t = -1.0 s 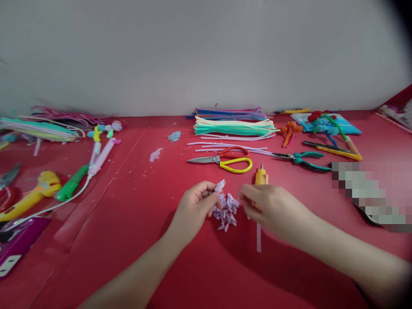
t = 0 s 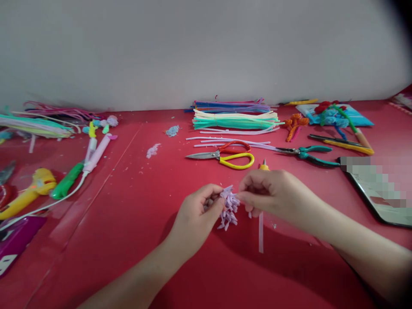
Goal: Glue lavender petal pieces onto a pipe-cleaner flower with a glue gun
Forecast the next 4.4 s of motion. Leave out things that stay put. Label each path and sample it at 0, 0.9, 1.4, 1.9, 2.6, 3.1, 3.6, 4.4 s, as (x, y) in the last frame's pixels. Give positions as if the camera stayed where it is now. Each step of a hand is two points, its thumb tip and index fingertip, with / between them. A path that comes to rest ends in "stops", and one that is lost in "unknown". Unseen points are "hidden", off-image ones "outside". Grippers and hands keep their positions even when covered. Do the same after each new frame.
yellow hot glue gun: (264, 169) (264, 169) (264, 169) (264, 169) (264, 169) (267, 190) (288, 193) (279, 201)
lavender pipe-cleaner flower with stem: (225, 194) (227, 198) (226, 195) (227, 197) (227, 195) (216, 190) (215, 186) (218, 185)
translucent glue stick: (261, 233) (261, 233) (261, 233) (261, 233) (261, 233) (261, 233) (372, 233) (361, 218)
left hand: (203, 199)/(207, 201) (205, 200)/(207, 204) (202, 192)/(202, 204) (206, 195)/(204, 204) (203, 192)/(202, 204) (192, 187)/(194, 198) (190, 183)/(194, 194) (195, 184)/(198, 196)
right hand: (217, 194)/(223, 200) (217, 195)/(219, 199) (221, 192)/(221, 194) (217, 196)/(217, 197) (221, 189)/(221, 190) (266, 204)/(257, 197) (251, 208)/(245, 197) (240, 211)/(232, 216)

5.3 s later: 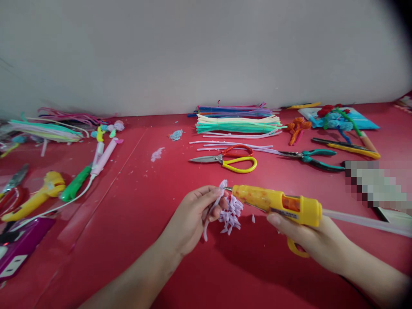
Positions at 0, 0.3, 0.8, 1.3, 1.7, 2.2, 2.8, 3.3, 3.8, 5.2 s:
yellow hot glue gun: (282, 205) (282, 204) (280, 205) (277, 205) (276, 205) (267, 179) stops
lavender pipe-cleaner flower with stem: (221, 189) (221, 189) (221, 189) (216, 186) (218, 186) (222, 189) (227, 193) (231, 196) stops
small lavender petal piece: (253, 219) (253, 219) (253, 219) (253, 219) (253, 219) (249, 208) (242, 193) (236, 193) (235, 194) hidden
translucent glue stick: (366, 222) (365, 222) (364, 224) (308, 246) (283, 255) (277, 255) stops
left hand: (198, 188)/(201, 200) (199, 189)/(201, 200) (199, 189)/(201, 201) (195, 185)/(197, 197) (194, 185)/(196, 192) (198, 188)/(199, 196) (203, 193)/(208, 194) (208, 197)/(211, 197) (209, 198)/(212, 199) (208, 199)/(212, 203)
right hand: (242, 214)/(240, 225) (241, 214)/(245, 225) (240, 214)/(252, 225) unknown

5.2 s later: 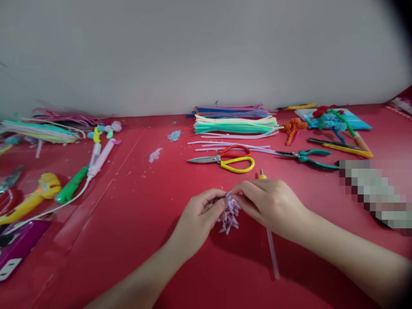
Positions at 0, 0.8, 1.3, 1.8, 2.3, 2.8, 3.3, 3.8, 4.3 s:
lavender pipe-cleaner flower with stem: (228, 197) (226, 197) (226, 198) (226, 197) (223, 191) (228, 180) (232, 193) (235, 197) (235, 196)
left hand: (206, 198)/(210, 203) (206, 200)/(209, 201) (203, 201)/(208, 202) (203, 200)/(207, 203) (203, 192)/(204, 198) (201, 182)/(207, 182) (203, 194)/(208, 194) (208, 196)/(218, 207) (209, 195)/(214, 212)
right hand: (215, 195)/(214, 196) (217, 197)/(214, 197) (217, 197)/(214, 197) (217, 199)/(214, 199) (223, 190)/(221, 192) (230, 176)/(239, 191) (229, 196)/(222, 194) (229, 190)/(224, 189) (226, 191)/(221, 193)

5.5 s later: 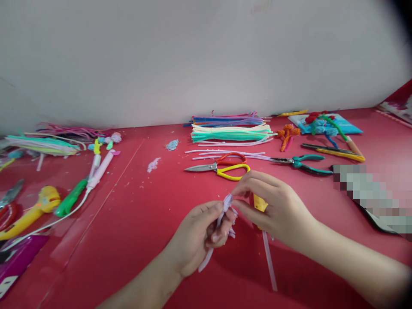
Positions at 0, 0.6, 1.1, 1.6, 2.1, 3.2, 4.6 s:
left hand: (198, 201)/(209, 218) (200, 203)/(210, 220) (200, 203)/(209, 220) (199, 199)/(204, 212) (201, 200)/(209, 216) (203, 202)/(207, 224) (205, 206)/(205, 226)
right hand: (216, 200)/(213, 199) (216, 201)/(212, 201) (218, 209)/(203, 199) (218, 196)/(213, 193) (216, 199)/(213, 200) (217, 203)/(215, 207) (215, 204)/(215, 208)

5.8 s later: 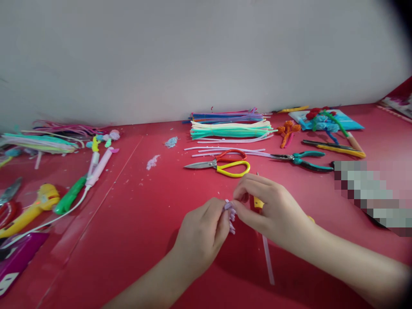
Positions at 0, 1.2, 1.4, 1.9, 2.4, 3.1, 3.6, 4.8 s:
yellow hot glue gun: (259, 203) (259, 203) (259, 203) (259, 203) (259, 203) (259, 203) (259, 203) (278, 218)
lavender pipe-cleaner flower with stem: (228, 206) (223, 202) (224, 202) (224, 204) (224, 205) (216, 215) (220, 197) (211, 188)
translucent glue stick: (268, 257) (268, 257) (268, 257) (268, 257) (268, 257) (268, 257) (268, 257) (362, 259)
left hand: (204, 211)/(202, 224) (198, 196)/(208, 215) (199, 199)/(210, 217) (200, 204)/(207, 221) (199, 203)/(207, 224) (193, 207)/(204, 235) (196, 195)/(202, 202) (190, 192)/(193, 196)
right hand: (216, 201)/(219, 206) (214, 199)/(211, 197) (212, 199)/(210, 199) (213, 202)/(213, 203) (212, 202)/(212, 205) (221, 202)/(215, 202) (243, 187)/(240, 185) (242, 227)/(242, 235)

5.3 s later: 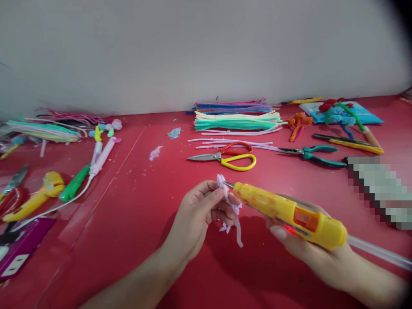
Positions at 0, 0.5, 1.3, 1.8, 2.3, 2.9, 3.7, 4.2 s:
yellow hot glue gun: (290, 215) (290, 215) (288, 216) (293, 209) (264, 203) (264, 201) (268, 203) (317, 175)
lavender pipe-cleaner flower with stem: (223, 185) (223, 186) (223, 185) (222, 184) (253, 228) (238, 226) (247, 228) (219, 184)
translucent glue stick: (380, 252) (382, 253) (380, 254) (384, 245) (337, 212) (369, 231) (361, 236) (387, 183)
left hand: (201, 187)/(205, 195) (203, 188)/(206, 196) (202, 189)/(204, 196) (199, 186)/(204, 194) (246, 234)/(270, 255) (229, 233)/(254, 255) (240, 232)/(258, 266) (200, 188)/(206, 194)
right hand: (248, 224)/(248, 225) (248, 229)/(244, 225) (247, 226)/(252, 235) (249, 224)/(246, 223) (241, 204)/(230, 228) (280, 216)/(285, 210) (242, 224)/(228, 209) (282, 177)/(255, 185)

